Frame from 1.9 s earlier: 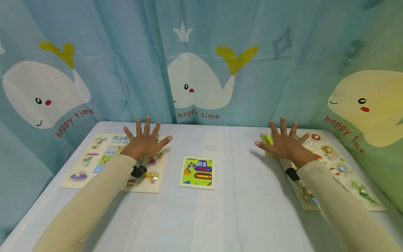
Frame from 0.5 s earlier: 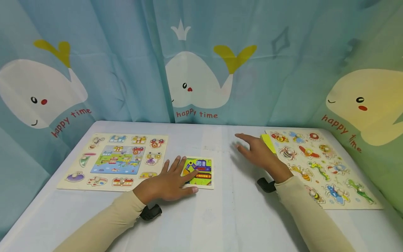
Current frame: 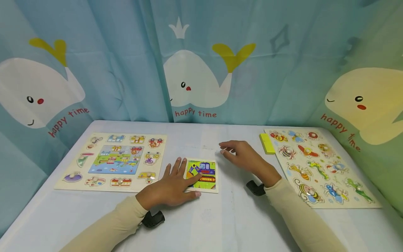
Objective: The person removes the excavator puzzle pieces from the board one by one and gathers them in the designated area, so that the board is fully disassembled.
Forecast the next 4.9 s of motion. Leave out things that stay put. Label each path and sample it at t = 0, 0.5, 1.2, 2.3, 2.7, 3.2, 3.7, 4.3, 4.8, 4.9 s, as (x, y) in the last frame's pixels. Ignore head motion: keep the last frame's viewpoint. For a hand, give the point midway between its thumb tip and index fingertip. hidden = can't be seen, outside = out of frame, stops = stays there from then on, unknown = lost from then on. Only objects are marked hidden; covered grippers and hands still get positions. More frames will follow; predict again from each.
green jigsaw piece with excavator arm: (194, 165) (193, 165) (193, 165) (193, 165) (193, 165) (193, 164) (193, 164) (193, 163) (198, 159) (200, 158)
right hand: (228, 150) (205, 160) (200, 162) (201, 164) (200, 160) (201, 159) (199, 160) (200, 159) (206, 154) (207, 153)

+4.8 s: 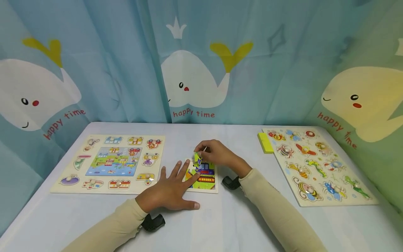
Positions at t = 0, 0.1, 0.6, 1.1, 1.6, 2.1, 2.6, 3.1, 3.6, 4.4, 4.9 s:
green jigsaw piece with excavator arm: (197, 159) (199, 158) (214, 157) (224, 159) stops
right hand: (205, 154) (206, 153) (222, 152) (231, 156) (231, 158) (231, 159) (226, 154) (214, 155) (205, 161) (205, 163) (206, 160)

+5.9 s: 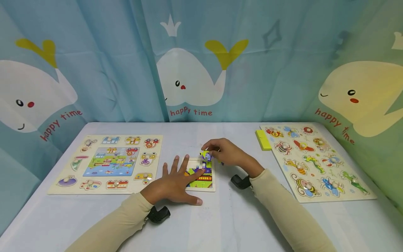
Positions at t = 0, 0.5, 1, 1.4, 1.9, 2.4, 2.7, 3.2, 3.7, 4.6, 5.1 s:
green jigsaw piece with blue window: (205, 155) (220, 154) (229, 155) (233, 159) stops
right hand: (214, 152) (229, 151) (238, 152) (242, 155) (240, 156) (240, 156) (240, 156) (237, 149) (223, 154) (215, 159) (214, 162)

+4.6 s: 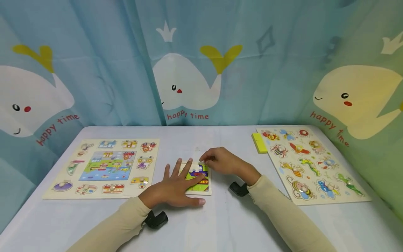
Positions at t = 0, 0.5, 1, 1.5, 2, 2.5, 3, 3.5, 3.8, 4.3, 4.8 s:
green corner jigsaw piece with purple cab: (205, 168) (205, 168) (205, 168) (204, 167) (203, 167) (204, 166) (209, 160) (223, 156) (230, 157) (239, 157) (243, 161)
right hand: (211, 162) (210, 165) (210, 167) (210, 167) (209, 163) (210, 163) (215, 157) (231, 153) (238, 155) (247, 154) (251, 159)

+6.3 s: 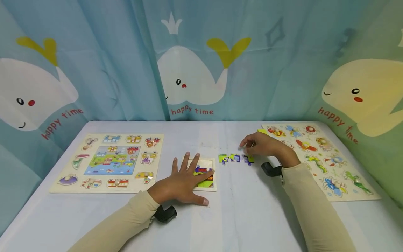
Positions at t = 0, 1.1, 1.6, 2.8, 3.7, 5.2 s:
green jigsaw piece with orange bucket: hidden (190, 172) (190, 172) (190, 172) (189, 171) (208, 165)
right hand: (251, 150) (225, 152) (211, 154) (197, 166) (198, 169) (218, 162)

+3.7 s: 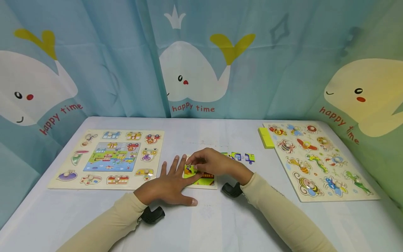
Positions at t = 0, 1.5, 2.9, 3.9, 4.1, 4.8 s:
green jigsaw piece with orange bucket: (190, 169) (209, 163) (226, 170) stops
right hand: (199, 167) (219, 160) (237, 166) (213, 157) (212, 160) (209, 163)

